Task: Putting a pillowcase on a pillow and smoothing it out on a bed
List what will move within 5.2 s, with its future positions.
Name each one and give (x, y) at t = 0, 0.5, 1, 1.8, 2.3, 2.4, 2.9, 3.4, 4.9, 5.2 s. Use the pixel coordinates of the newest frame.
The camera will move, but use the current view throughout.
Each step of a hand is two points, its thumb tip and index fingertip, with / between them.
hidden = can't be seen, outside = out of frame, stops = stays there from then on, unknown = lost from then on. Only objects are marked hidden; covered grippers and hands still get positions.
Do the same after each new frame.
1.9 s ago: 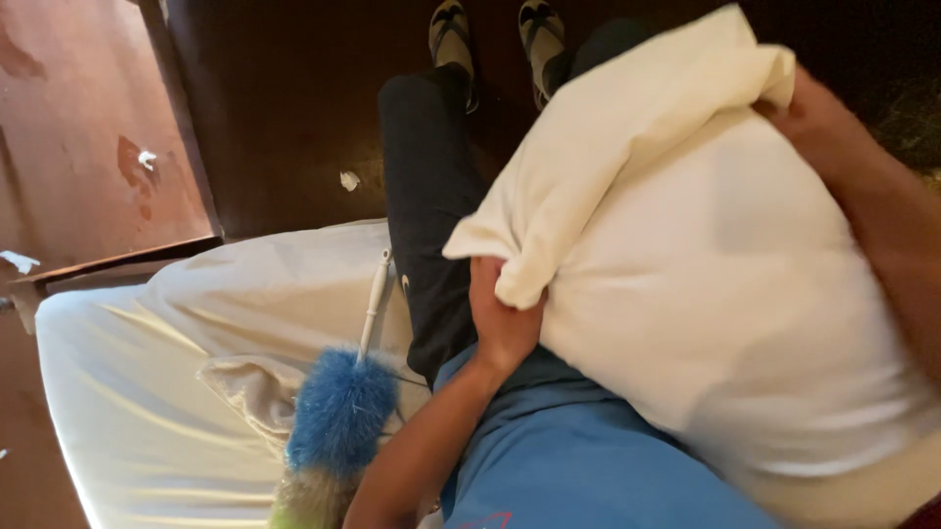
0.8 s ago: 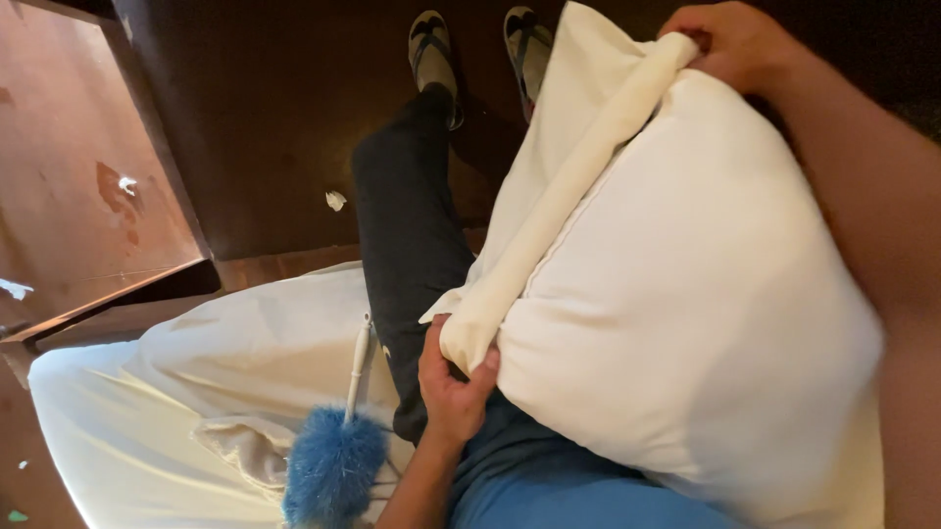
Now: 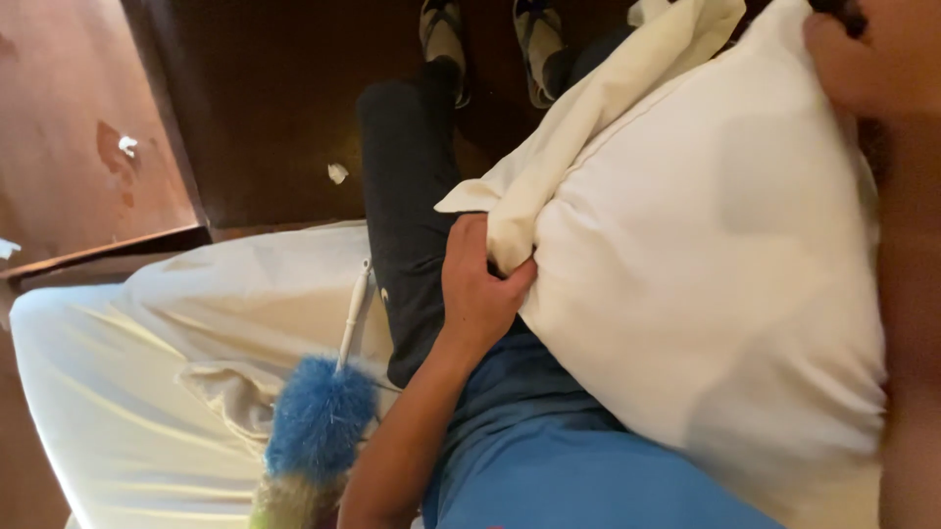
white pillow: (709, 250) (705, 251) (707, 256) (706, 262) (706, 288) (709, 290) (722, 301) (724, 325) (733, 341) (735, 336)
cream pillowcase: (581, 118) (540, 142) (534, 153) (528, 168) (552, 129) (559, 133) (587, 133) (604, 137) (618, 122) (626, 126)
left hand: (524, 256)/(501, 237) (528, 269)/(513, 260) (497, 285)/(473, 266) (539, 305)/(525, 298) (532, 232)/(525, 201) (537, 227)/(553, 207) (621, 166)/(584, 145) (695, 186)/(691, 182) (681, 186)/(703, 133) (691, 218)/(721, 148)
right hand: (814, 47)/(793, 43) (565, 340)/(534, 253) (545, 280)/(522, 226) (529, 336)/(542, 294) (590, 339)/(565, 230) (581, 342)/(558, 232) (570, 319)/(562, 246) (647, 238)/(646, 195) (668, 288)/(661, 199) (657, 269)/(655, 188)

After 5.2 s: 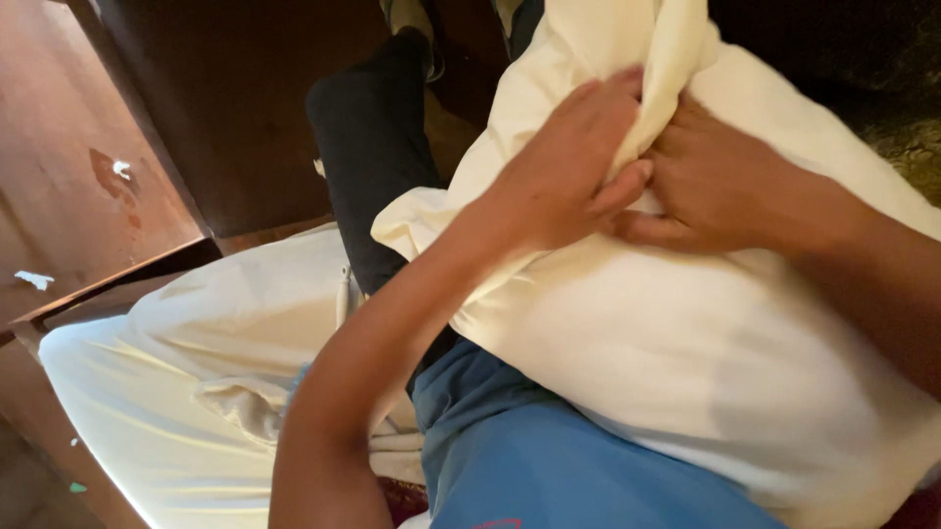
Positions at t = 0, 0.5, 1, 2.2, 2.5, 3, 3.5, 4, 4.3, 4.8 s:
white pillow: (698, 287) (699, 280) (693, 259) (676, 227) (680, 229) (676, 243) (684, 270) (711, 259) (708, 268) (718, 277)
cream pillowcase: (559, 81) (553, 108) (534, 119) (521, 116) (522, 113) (519, 114) (542, 113) (544, 103) (548, 92) (557, 108)
left hand: (641, 168)/(660, 89) (576, 224)/(596, 197) (506, 239)/(500, 207) (471, 262)/(446, 224) (470, 246)/(453, 224) (488, 260)/(480, 254) (520, 245)/(484, 195) (561, 228)/(566, 215) (552, 206)/(527, 138) (608, 221)/(596, 211)
right hand: (611, 227)/(598, 143) (568, 287)/(554, 203) (557, 328)/(525, 241) (511, 301)/(477, 254) (523, 331)/(474, 269) (511, 273)/(510, 254) (556, 318)/(530, 238) (543, 292)/(535, 222) (609, 279)/(581, 201) (562, 291)/(575, 216)

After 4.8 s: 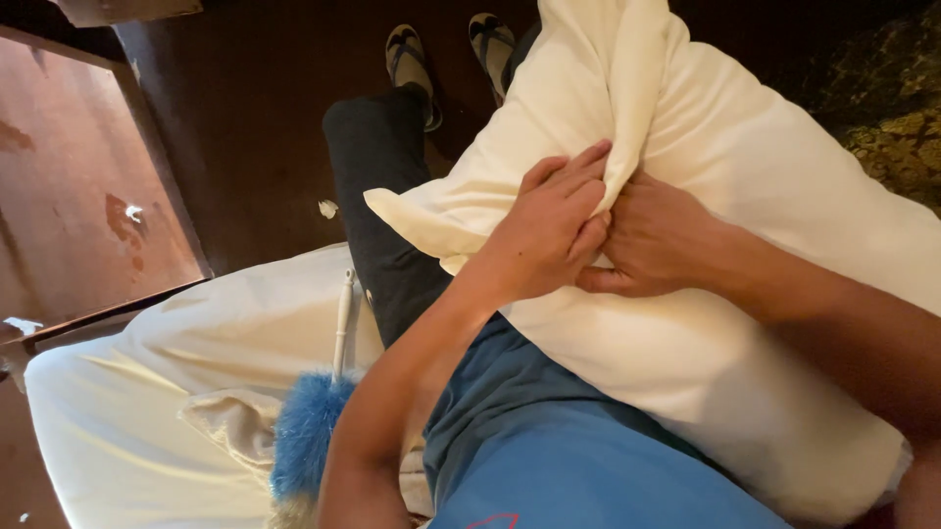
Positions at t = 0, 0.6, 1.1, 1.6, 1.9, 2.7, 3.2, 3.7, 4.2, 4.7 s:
white pillow: (713, 264) (705, 278) (711, 263) (703, 277) (708, 277) (796, 205) (846, 171) (811, 258) (716, 259) (683, 242)
cream pillowcase: (559, 118) (523, 132) (541, 113) (539, 169) (546, 175) (562, 64) (606, 37) (608, 50) (529, 113) (510, 125)
left hand: (608, 217)/(597, 210) (611, 111)/(613, 76) (622, 119)/(621, 127) (630, 69)/(617, 54) (656, 83)/(643, 93) (717, 48)/(727, 18) (798, 58)/outside (655, 148)/(607, 80) (507, 200)/(473, 163) (528, 233)/(510, 231)
right hand: (568, 285)/(578, 217) (623, 241)/(600, 147) (679, 108)/(679, 64) (637, 177)/(622, 106) (621, 174)/(610, 143) (864, 151)/(829, 146) (886, 209)/(897, 219) (682, 372)/(676, 357) (562, 396)/(562, 365) (514, 314)/(506, 244)

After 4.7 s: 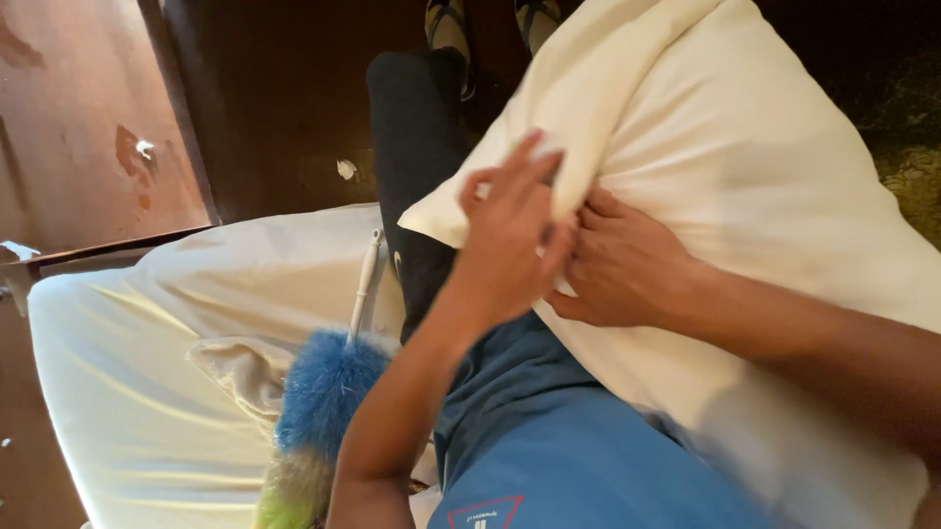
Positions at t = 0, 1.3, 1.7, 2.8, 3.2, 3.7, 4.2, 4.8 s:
white pillow: (728, 235) (744, 283) (727, 297) (708, 323) (721, 326) (729, 301) (875, 218) (833, 287)
cream pillowcase: (566, 103) (588, 131) (560, 137) (571, 176) (585, 173) (600, 171) (852, 31) (650, 14)
left hand: (572, 214)/(552, 212) (630, 203)/(642, 152) (658, 133)/(637, 67) (693, 78)/(666, 69) (724, 99)/(698, 104) (751, 94)/(724, 91) (887, 48)/(851, 23) (653, 139)/(673, 35)
right hand: (543, 298)/(542, 227) (652, 253)/(637, 196) (641, 229)/(643, 145) (689, 179)/(687, 99) (694, 170)/(685, 135) (766, 173)/(775, 164) (848, 142)/outside (650, 294)/(709, 244)

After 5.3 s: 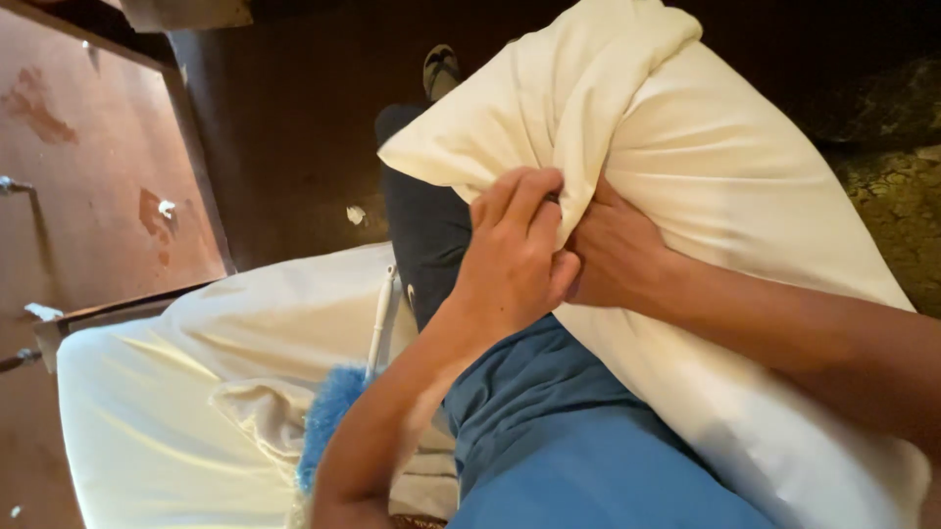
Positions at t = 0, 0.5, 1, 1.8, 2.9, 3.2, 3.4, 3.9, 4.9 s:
white pillow: (713, 257) (674, 255) (663, 260) (665, 282) (678, 297) (664, 303) (666, 304) (687, 293) (679, 278)
cream pillowcase: (551, 103) (515, 108) (523, 117) (515, 118) (526, 129) (517, 138) (512, 139) (533, 142) (525, 132)
left hand: (559, 240)/(554, 212) (505, 203)/(486, 152) (560, 217)/(560, 193) (594, 143)/(606, 148) (644, 109)/(633, 115) (656, 97)/(629, 56) (655, 95)/(638, 95) (653, 114)/(635, 75) (578, 166)/(597, 169)
right hand: (538, 253)/(529, 211) (541, 270)/(527, 202) (528, 279)/(528, 211) (564, 239)/(566, 166) (654, 177)/(643, 134) (657, 160)/(659, 96) (643, 179)/(636, 114) (644, 188)/(645, 124) (621, 292)/(592, 190)

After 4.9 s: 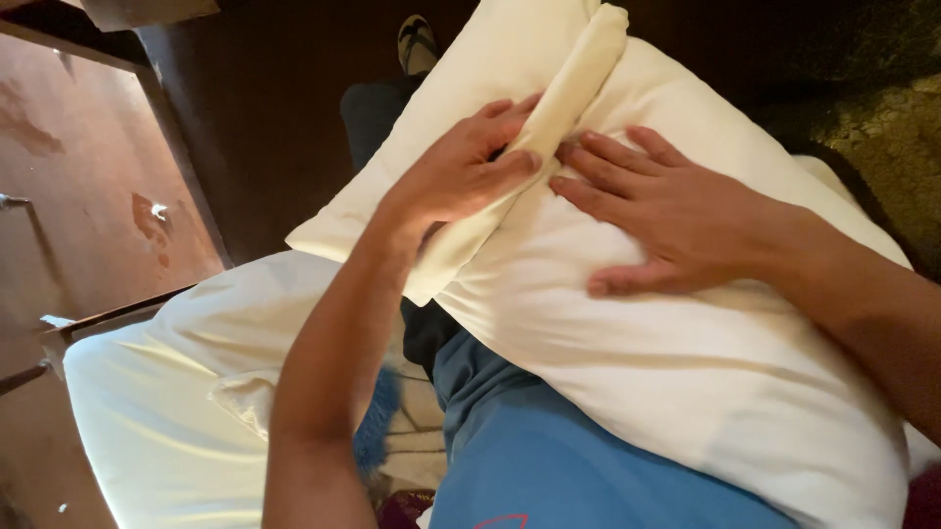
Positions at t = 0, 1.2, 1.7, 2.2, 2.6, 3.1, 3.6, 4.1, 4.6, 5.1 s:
white pillow: (647, 272) (610, 263) (655, 260) (646, 189) (580, 196) (557, 161) (543, 181) (531, 173) (527, 184) (546, 184)
cream pillowcase: (470, 125) (444, 132) (471, 132) (429, 81) (395, 41) outside outside outside outside outside
left hand: (531, 159)/(555, 158) (477, 258)/(438, 218) (524, 246)/(524, 227) (451, 57)/(429, 15) (394, 45)/(408, 33) (414, 68)/(430, 63) (419, 72)/(402, 56) (375, 42)/outside (422, 64)/(404, 24) (445, 47)/(432, 19)
right hand: (587, 290)/(552, 180) (664, 241)/(648, 122) unknown

